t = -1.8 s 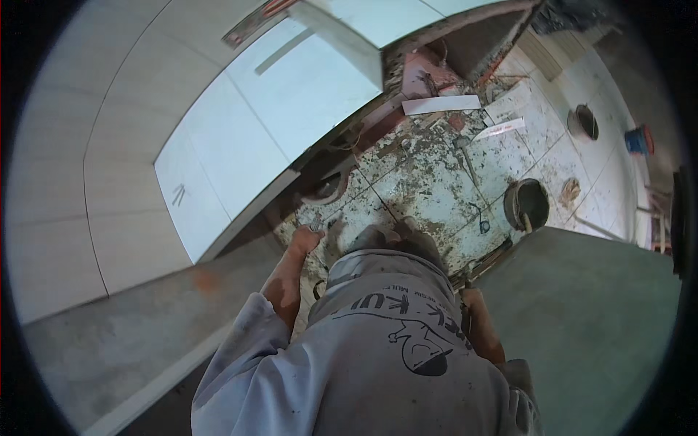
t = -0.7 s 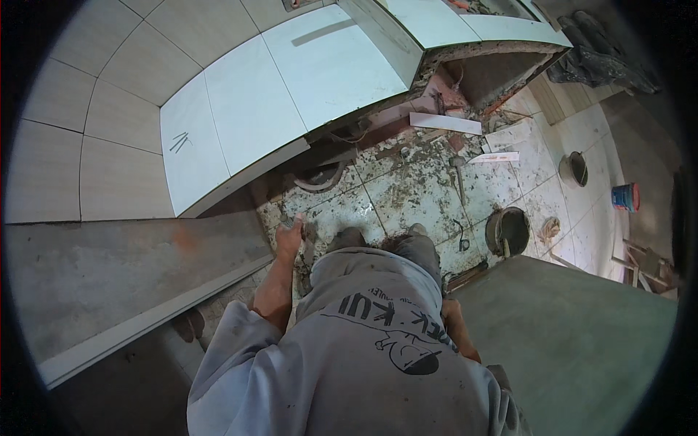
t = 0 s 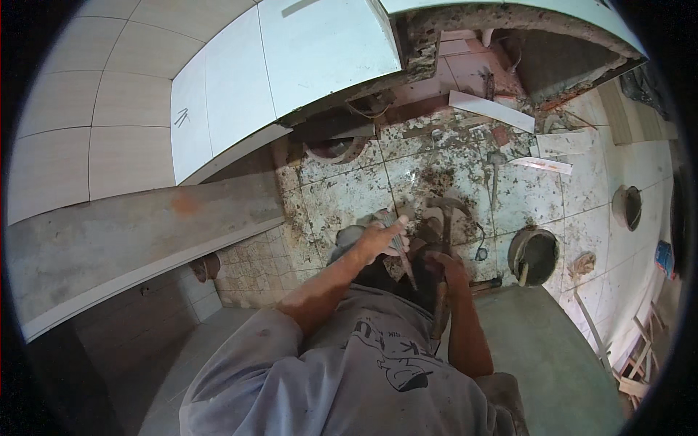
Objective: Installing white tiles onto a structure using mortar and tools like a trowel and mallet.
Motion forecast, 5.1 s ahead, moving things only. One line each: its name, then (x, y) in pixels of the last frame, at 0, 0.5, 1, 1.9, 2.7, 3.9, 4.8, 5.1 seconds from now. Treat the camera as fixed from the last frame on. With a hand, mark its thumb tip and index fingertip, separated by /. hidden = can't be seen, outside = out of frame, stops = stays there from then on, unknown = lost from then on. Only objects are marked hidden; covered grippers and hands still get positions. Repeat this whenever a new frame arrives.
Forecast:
metal chisel: (398, 245) (352, 159) hidden hidden hidden (472, 164) (477, 127) (474, 130)
claw hammer: (445, 251) (460, 192) hidden hidden hidden (472, 185) (472, 193) (498, 200)
left hand: (403, 216)/(403, 232) (347, 155)/(360, 159) (244, 138)/(247, 125) (263, 134)/(269, 123) (424, 90)/(428, 72) (483, 147)/(475, 141) (499, 99)/(497, 94) (498, 104)/(496, 97)
right hand: (439, 252)/(433, 249) (457, 193)/(461, 187) (463, 217)/(469, 211) (455, 214)/(459, 213) (455, 215)/(459, 214) (459, 191)/(460, 185) (454, 204)/(453, 203) (481, 206)/(474, 202)

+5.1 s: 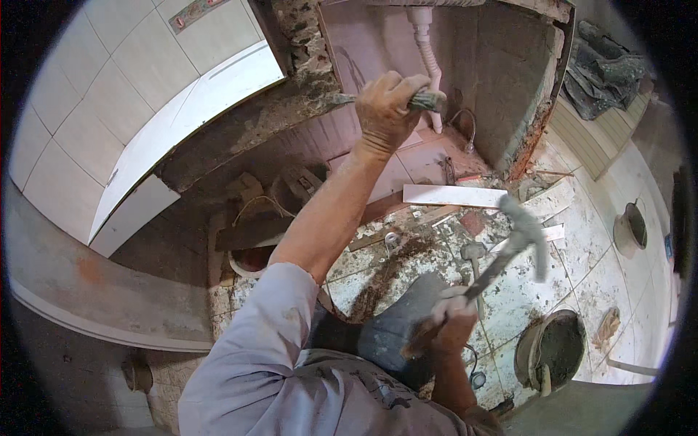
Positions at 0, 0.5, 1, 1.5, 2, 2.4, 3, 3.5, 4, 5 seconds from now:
metal chisel: (388, 100) (383, 100) (389, 105) (394, 111) (392, 115) (403, 151) (359, 314) (356, 308) stops
claw hammer: (487, 275) (445, 201) (473, 207) (504, 226) (492, 231) (474, 241) (446, 429) hidden hidden hidden
long mortar-coated tile: (255, 233) (255, 233) (255, 233) (255, 233) (255, 233) (255, 233) (255, 233) (255, 233) (192, 229) (181, 258)
left hand: (435, 97)/(426, 83) (428, 96)/(419, 86) (432, 105)/(424, 96) (429, 113)/(425, 105) (421, 117)/(424, 113) (428, 152)/(428, 140) (356, 288)/(347, 296) (345, 265)/(339, 266) (230, 271)/(234, 275) (218, 263)/(241, 242)
right hand: (461, 295)/(449, 295) (438, 233)/(419, 245) (465, 232)/(429, 244) (493, 237)/(458, 245) (477, 232)/(446, 243) (478, 249)/(456, 266) (457, 354)/(461, 360) (462, 300)/(468, 306) (319, 232)/(325, 238) (258, 278)/(259, 273)

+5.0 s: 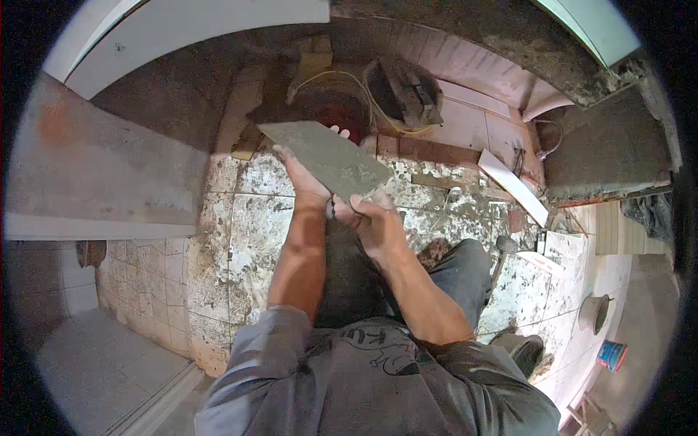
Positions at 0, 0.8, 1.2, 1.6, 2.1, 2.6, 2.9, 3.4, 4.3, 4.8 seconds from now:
long mortar-coated tile: (325, 158) (257, 200) (272, 193) (274, 206) (296, 173) (322, 184) (310, 199) (452, 259) (438, 230) (437, 225)
red bucket with yellow handle: (327, 116) (327, 138) (376, 187) (383, 184) stops
dirty sponge: hidden (330, 161) (330, 161) (362, 206) (373, 208) (379, 218) (410, 174) (479, 15) (425, 100) (537, 139)
left hand: (277, 142)/(319, 124) (214, 196)/(233, 175) (223, 184)/(247, 164) (230, 191)/(261, 174) (251, 170)/(280, 158) (264, 162)/(291, 151) (251, 171)/(274, 156) (318, 163)/(361, 158) (322, 168)/(363, 169) (319, 166)/(353, 162)
right hand: (356, 196)/(350, 185) (366, 163)/(362, 169) (399, 207)/(402, 189) (368, 214)/(364, 190) (373, 211)/(373, 206) (379, 229)/(379, 222) (402, 183)/(401, 165) (497, 37)/(491, 20) (417, 110)/(428, 102) (526, 138)/(534, 138)

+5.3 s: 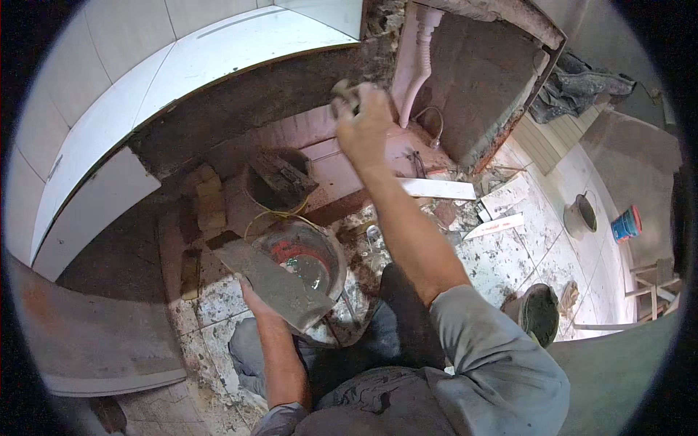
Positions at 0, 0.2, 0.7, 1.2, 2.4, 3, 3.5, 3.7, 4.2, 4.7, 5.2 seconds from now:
long mortar-coated tile: (273, 283) (274, 283) (263, 276) (326, 267) (330, 268) (294, 273) (254, 294) (239, 305) (239, 310) (254, 294) (268, 281)
dirty sponge: (346, 99) (301, 195) (336, 275) hidden hidden hidden (302, 282) (294, 292) (298, 301) (305, 314) (301, 298)
gray bucket of mortar: (533, 314) (533, 314) (533, 314) (537, 316) (463, 248) (418, 257) stops
left hand: (237, 274)/(266, 260) (236, 273)/(263, 257) (235, 263)/(265, 247) (300, 238)/(330, 233) (297, 248)/(329, 238) (257, 250)/(292, 237) (213, 281)/(246, 258) (198, 294)/(227, 272) (199, 288)/(216, 284) (217, 277)/(249, 261) (229, 263)/(262, 249)
right hand: (342, 104)/(353, 98) (309, 199)/(316, 189) (373, 259)/(385, 244) (514, 329)/(520, 328) (512, 241)/(508, 251) (468, 226)/(475, 215) (304, 285)/(300, 279) (287, 289)/(289, 283) (297, 303)/(296, 302) (304, 319)/(304, 316) (300, 301)/(303, 302)

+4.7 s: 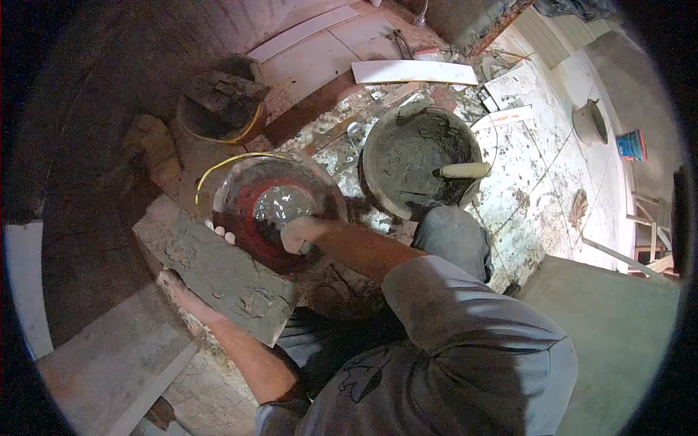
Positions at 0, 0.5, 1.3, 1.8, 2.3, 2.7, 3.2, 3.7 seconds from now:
long mortar-coated tile: (214, 270) (226, 245) (246, 216) (247, 225) (239, 210) (255, 222) (255, 219) (256, 217)
dirty sponge: (294, 240) (284, 229) (429, 162) (294, 191) hidden hidden hidden hidden
wooden-handled trowel: (444, 171) (444, 171) (444, 171) (444, 171) (432, 176) (433, 154) (425, 164) (425, 174)
left hand: (162, 272)/(197, 227) (171, 244)/(208, 204) (196, 215)/(234, 178) (198, 222)/(233, 185) (203, 217)/(236, 179) (201, 216)/(240, 179) unknown
right hand: (295, 248)/(294, 243) (283, 235)/(287, 234) (423, 164)/(427, 163) (311, 200)/(300, 183) (447, 176)/(447, 170) (440, 150)/(443, 149) (425, 161)/(427, 154) (433, 171)/(435, 170)

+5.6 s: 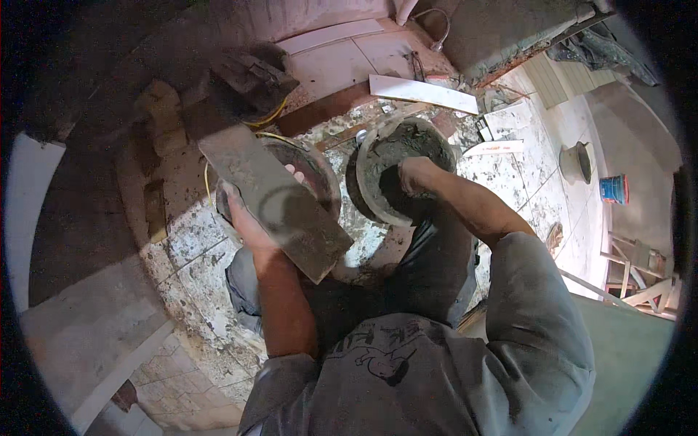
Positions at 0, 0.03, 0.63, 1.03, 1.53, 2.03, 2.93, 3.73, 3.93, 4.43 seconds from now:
long mortar-coated tile: (275, 202) (274, 202) (281, 194) (305, 183) (413, 195) (448, 216) (434, 194) (387, 223) (382, 232) (389, 240)
wooden-handled trowel: (399, 182) (399, 182) (402, 183) (441, 170) (447, 142) (457, 156) (484, 153) (414, 119) (409, 128) (431, 176)
left hand: (224, 186)/(267, 158) (225, 185)/(268, 158) (234, 174)/(276, 154) (260, 169)/(306, 151) (374, 186)/(427, 178) (437, 228)/(458, 199) (398, 202)/(447, 178) (378, 251)/(412, 225) (377, 258)/(410, 230) (379, 263)/(409, 231)
right hand: (406, 186)/(406, 182) (403, 186)/(403, 184) (416, 188)/(418, 180) (468, 194)/(468, 191) (426, 165)/(438, 145) (423, 187)/(426, 165) (468, 199)/(473, 188) (435, 127)/(436, 122) (436, 139)/(434, 135) (453, 191)/(466, 209)

